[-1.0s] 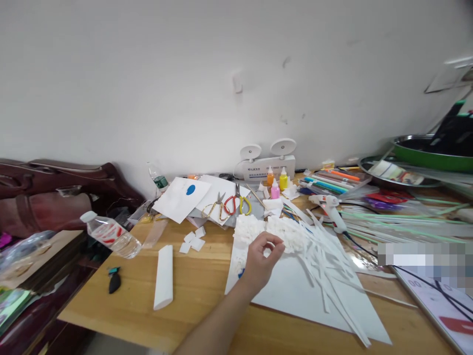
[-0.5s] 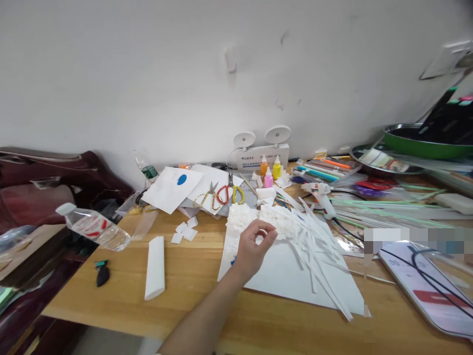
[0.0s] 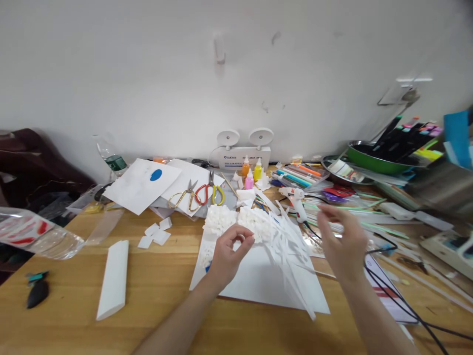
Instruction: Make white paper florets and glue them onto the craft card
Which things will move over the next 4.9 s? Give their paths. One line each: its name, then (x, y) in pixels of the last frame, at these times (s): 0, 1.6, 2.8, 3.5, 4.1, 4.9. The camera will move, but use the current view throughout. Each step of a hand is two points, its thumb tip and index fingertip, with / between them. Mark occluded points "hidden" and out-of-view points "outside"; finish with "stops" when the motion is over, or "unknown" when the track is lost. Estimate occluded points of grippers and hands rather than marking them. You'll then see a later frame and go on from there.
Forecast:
white hot glue gun: (296, 198) (297, 246) (297, 245) (297, 246) (296, 244) (291, 193)
small white paper floret: (253, 236) (249, 233) (251, 234) (251, 233) (250, 233) (233, 224)
left hand: (252, 237)/(253, 240) (247, 234)/(248, 235) (250, 235)/(251, 236) (248, 234)/(250, 235) (249, 234)/(250, 235) (232, 224)/(233, 224)

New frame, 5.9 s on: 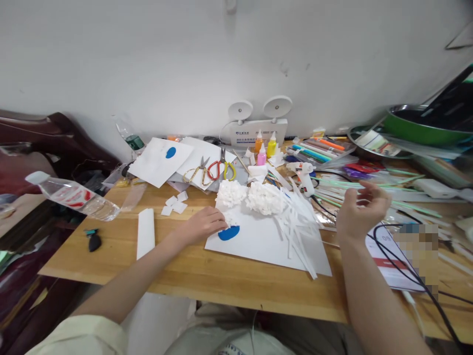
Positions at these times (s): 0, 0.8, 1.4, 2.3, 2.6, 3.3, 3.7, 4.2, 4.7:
thin white paper strip: hidden hidden hidden hidden hidden hidden (300, 240) (288, 232) (275, 215)
left hand: (223, 227)/(226, 229) (223, 228)/(225, 230) (224, 228)/(225, 230) (228, 226)/(225, 226) (225, 224)/(223, 225) (225, 220)/(223, 223) (204, 212)/(204, 223) (288, 219)/(289, 213) (259, 199)/(260, 206)
right hand: (353, 192)/(361, 181) (354, 191)/(353, 182) (354, 191)/(350, 183) (354, 192)/(348, 185) (352, 192)/(347, 185) (288, 227)/(293, 220) (296, 231)/(294, 234) (281, 215)/(279, 220) (273, 201)/(270, 201)

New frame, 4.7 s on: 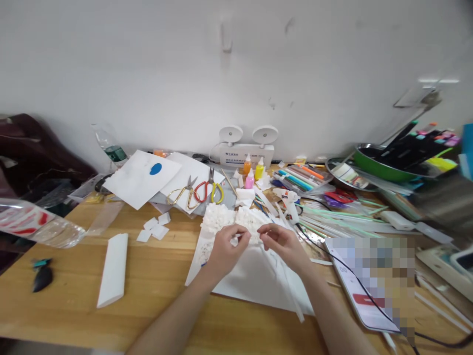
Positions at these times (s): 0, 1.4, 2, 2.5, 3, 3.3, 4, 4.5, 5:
thin white paper strip: (264, 250) (269, 260) (269, 258) (265, 249) (256, 240) (253, 238) stops
left hand: (248, 232)/(249, 239) (251, 239)/(254, 242) (252, 240)/(258, 241) (252, 239)/(259, 240) (251, 235)/(255, 235) stops
right hand: (261, 235)/(258, 233) (257, 240)/(256, 243) (258, 239)/(257, 241) (258, 237)/(258, 234) (258, 237)/(257, 240) (255, 237)/(254, 241) (259, 236)/(257, 235) stops

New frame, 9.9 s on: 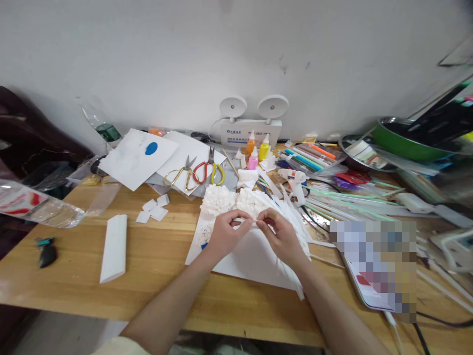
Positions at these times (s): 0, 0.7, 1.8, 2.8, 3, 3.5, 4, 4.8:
left hand: (250, 220)/(253, 222) (252, 220)/(255, 220) (255, 221)/(259, 219) stops

